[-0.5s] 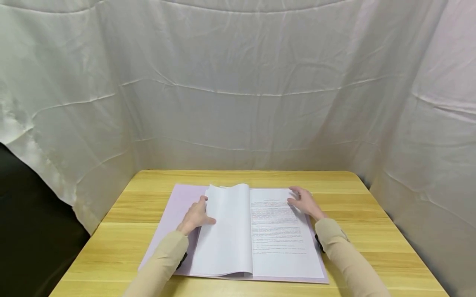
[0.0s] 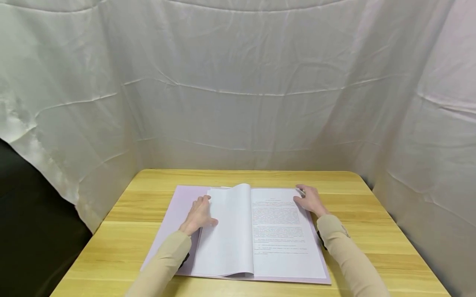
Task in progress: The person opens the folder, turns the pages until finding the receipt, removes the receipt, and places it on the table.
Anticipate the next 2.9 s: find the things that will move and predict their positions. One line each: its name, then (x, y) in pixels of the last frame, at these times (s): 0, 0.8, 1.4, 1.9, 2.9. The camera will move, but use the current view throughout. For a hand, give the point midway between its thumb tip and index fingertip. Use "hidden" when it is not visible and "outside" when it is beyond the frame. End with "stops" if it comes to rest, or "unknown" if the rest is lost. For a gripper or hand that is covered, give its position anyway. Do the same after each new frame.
left hand: (215, 210) (223, 216) stops

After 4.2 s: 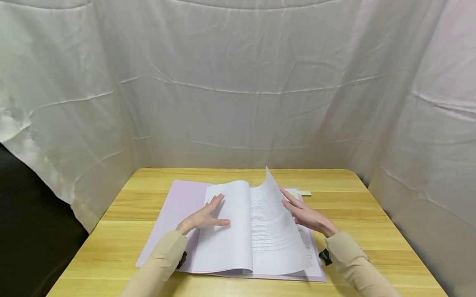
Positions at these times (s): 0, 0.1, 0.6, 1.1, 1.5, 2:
white paper page: (274, 224) (272, 224) (267, 221) (259, 218) (246, 214) (233, 217)
left hand: (228, 208) (228, 208) (232, 204) (236, 197) (236, 188) (232, 189)
right hand: (282, 194) (281, 193) (275, 192) (270, 194) (264, 196) (258, 203)

